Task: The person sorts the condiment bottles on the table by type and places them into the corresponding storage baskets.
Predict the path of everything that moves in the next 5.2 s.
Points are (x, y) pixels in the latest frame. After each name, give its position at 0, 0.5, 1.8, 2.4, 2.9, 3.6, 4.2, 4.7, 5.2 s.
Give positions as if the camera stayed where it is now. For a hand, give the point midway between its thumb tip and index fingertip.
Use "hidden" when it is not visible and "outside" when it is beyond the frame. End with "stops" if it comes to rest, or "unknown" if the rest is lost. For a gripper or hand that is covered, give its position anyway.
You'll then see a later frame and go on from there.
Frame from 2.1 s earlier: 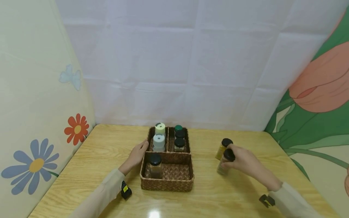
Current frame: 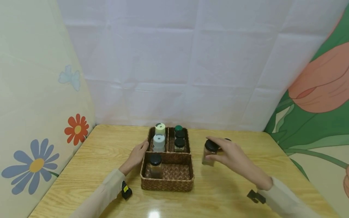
black-lidded jar of brown spice: (210, 153) (203, 151) (184, 155) (179, 158) (175, 162) (170, 166) (168, 167) stops
right hand: (213, 147) (207, 146) (186, 151) (181, 154) (177, 158) (173, 163) (170, 164) stops

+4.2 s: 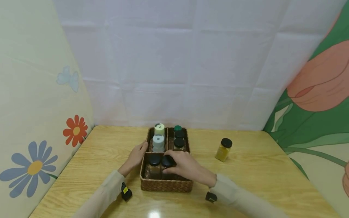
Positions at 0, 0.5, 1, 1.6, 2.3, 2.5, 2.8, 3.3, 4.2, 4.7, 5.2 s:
right hand: (169, 165) (168, 165) (168, 166) (169, 165) (179, 166) (182, 167) (183, 165) (187, 161) (193, 159) (202, 157) (209, 153)

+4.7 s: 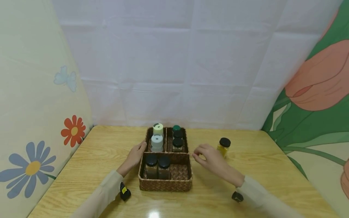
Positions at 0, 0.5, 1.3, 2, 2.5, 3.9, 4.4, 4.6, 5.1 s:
right hand: (200, 156) (207, 152) (223, 142) (228, 143) (228, 145) (228, 143) (226, 142) (226, 142) (222, 143)

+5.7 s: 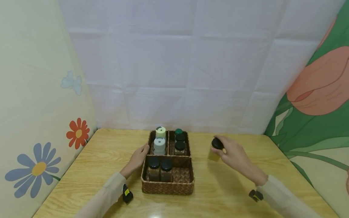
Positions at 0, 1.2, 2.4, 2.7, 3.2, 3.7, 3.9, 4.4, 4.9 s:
black-lidded jar of yellow spice: (215, 150) (203, 150) (186, 159) (185, 162) (183, 165) (182, 168) stops
right hand: (220, 143) (208, 145) (188, 155) (187, 158) (186, 162) (185, 165) stops

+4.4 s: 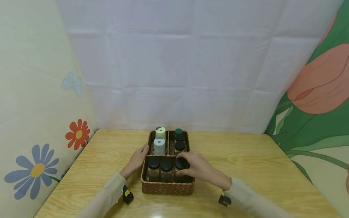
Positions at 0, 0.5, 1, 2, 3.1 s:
right hand: (183, 167) (183, 166) (182, 166) (187, 161) (222, 140)

